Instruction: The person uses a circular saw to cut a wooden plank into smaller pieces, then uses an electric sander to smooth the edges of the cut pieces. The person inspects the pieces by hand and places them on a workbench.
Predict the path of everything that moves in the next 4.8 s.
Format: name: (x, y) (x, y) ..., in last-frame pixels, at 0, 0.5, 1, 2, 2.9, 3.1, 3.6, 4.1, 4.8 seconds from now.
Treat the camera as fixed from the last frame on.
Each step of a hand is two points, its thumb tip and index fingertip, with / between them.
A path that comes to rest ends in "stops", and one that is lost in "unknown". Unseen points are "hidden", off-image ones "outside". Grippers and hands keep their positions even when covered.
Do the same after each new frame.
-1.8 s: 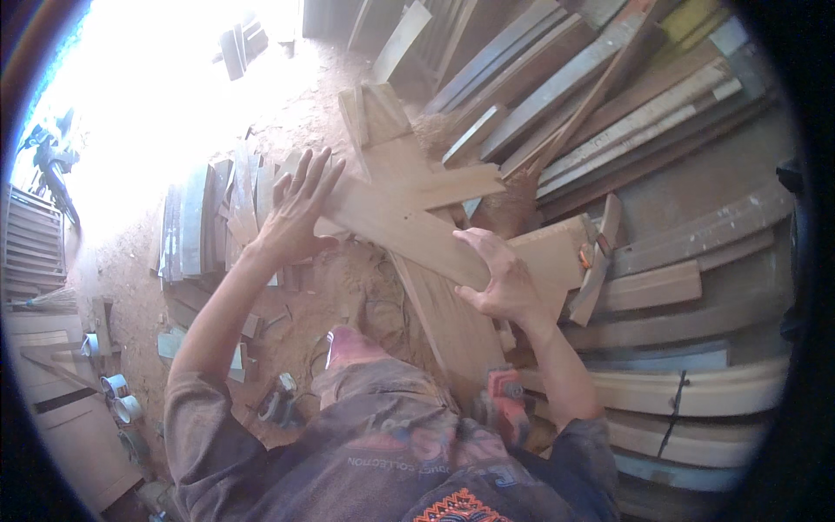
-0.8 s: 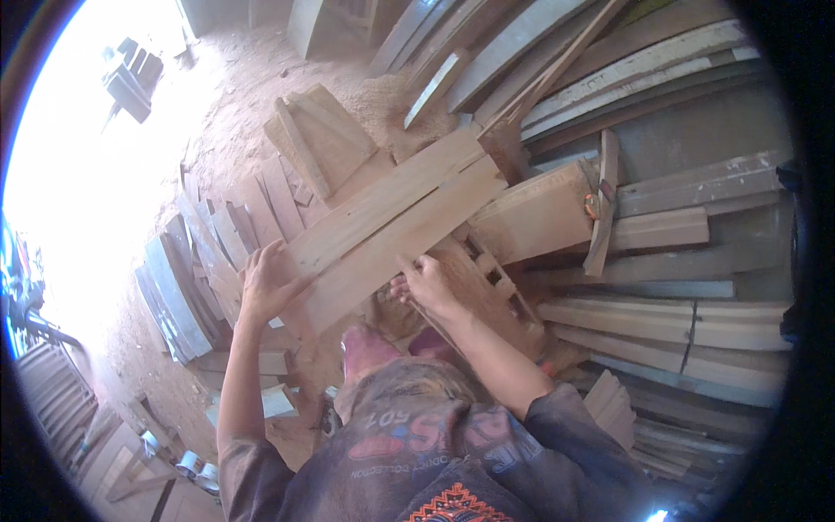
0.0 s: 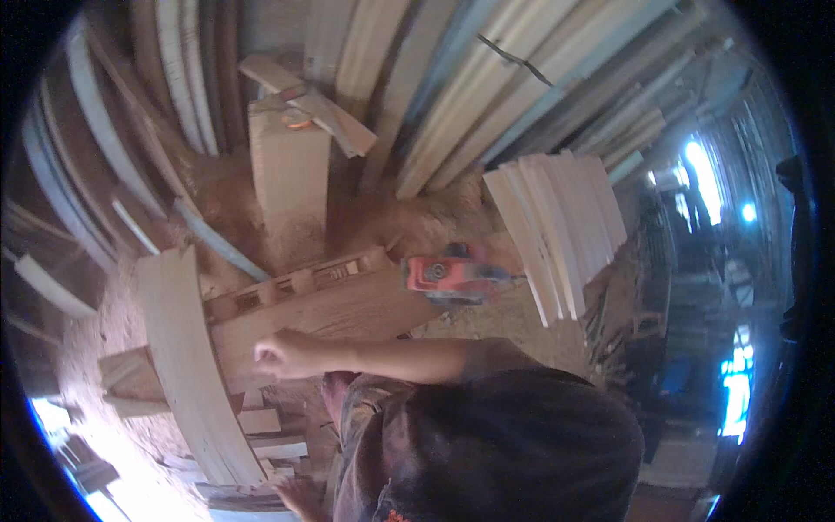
smooth pale wooden plank: (539, 238) (547, 234) (560, 227) (395, 343) (351, 353) (358, 350) (360, 366) (333, 370) (312, 349)
left hand: (245, 448)/(248, 439) (292, 381)/(288, 378) (340, 391)/(331, 389) (431, 381)/(388, 360) (381, 402)/(373, 390) (394, 397)/(365, 399) (416, 406)/(392, 404) (383, 407)/(354, 402) (380, 413)/(362, 404)
right hand: (260, 365)/(266, 361) (535, 250)/(549, 242) (549, 256)/(557, 247) (360, 296)/(341, 272) (332, 344)/(328, 338) (340, 336)/(338, 339) (327, 323)/(315, 325) (307, 267)/(295, 283) (302, 272)/(291, 301)

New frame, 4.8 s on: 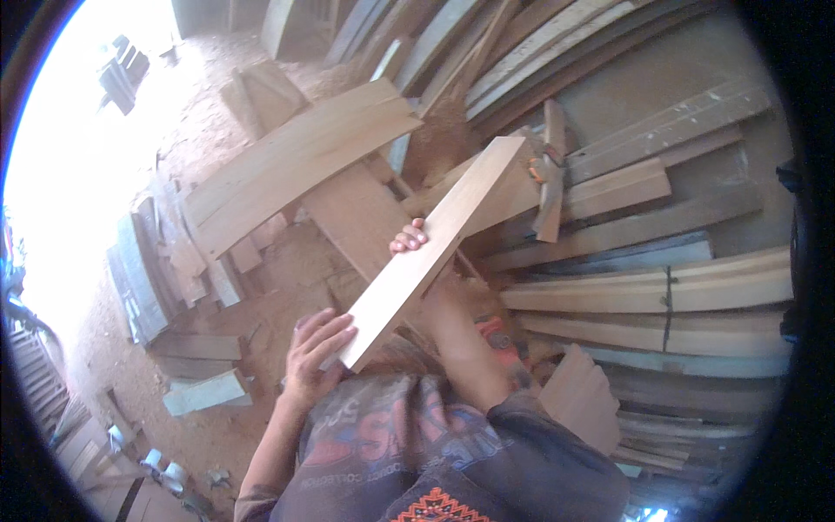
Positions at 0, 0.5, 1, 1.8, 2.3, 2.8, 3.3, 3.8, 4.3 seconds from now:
smooth pale wooden plank: (427, 251) (348, 226) (330, 210) (332, 213) (333, 209) stops
left hand: (340, 355)/(350, 331) (261, 303)/(269, 293) (241, 281)/(224, 273) (248, 290)/(229, 279) (247, 282)/(237, 273) (232, 276)/(235, 270) stops
right hand: (449, 226)/(424, 226) (355, 232)/(353, 251) (343, 208)/(347, 227) (347, 212)/(349, 230) (353, 209)/(353, 227) (351, 209)/(350, 228) (350, 210)/(349, 228) (355, 214)/(355, 231) (353, 216)/(348, 233)

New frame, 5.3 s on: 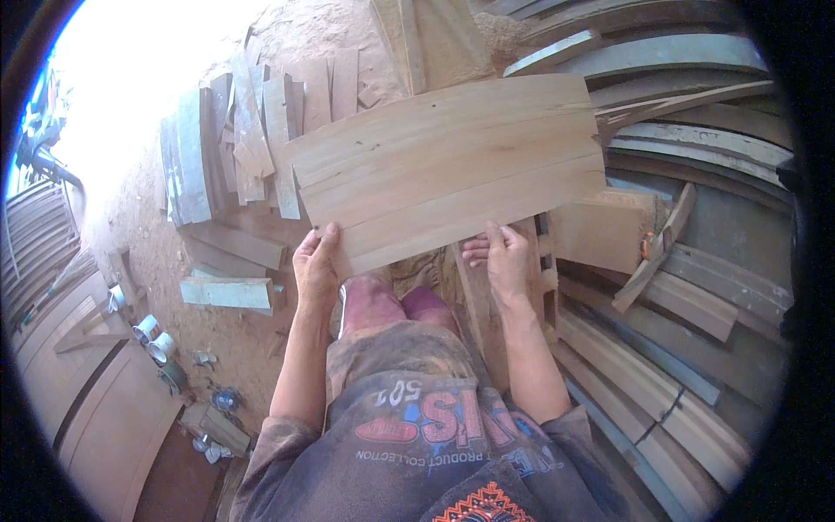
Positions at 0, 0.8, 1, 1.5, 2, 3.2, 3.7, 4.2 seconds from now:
smooth pale wooden plank: (465, 205) (473, 202) (477, 195) (486, 192) (454, 179) stops
tan wooden plank: hidden hidden hidden hidden (558, 468) (531, 474) (581, 483) (516, 425)
left hand: (331, 228)/(335, 222) (319, 228)/(310, 213) (382, 230)/(361, 185) (450, 236)/(459, 183) (409, 170)/(419, 129) (389, 286)/(383, 247) (475, 480)/(520, 469) (392, 392)/(405, 353)
right hand: (491, 220)/(478, 236) (481, 220)/(466, 237) (475, 220)/(461, 235) (466, 224)/(462, 236) (545, 346)/(546, 338) (526, 477)/(535, 454) (580, 455)/(585, 416) (527, 357)/(527, 333)

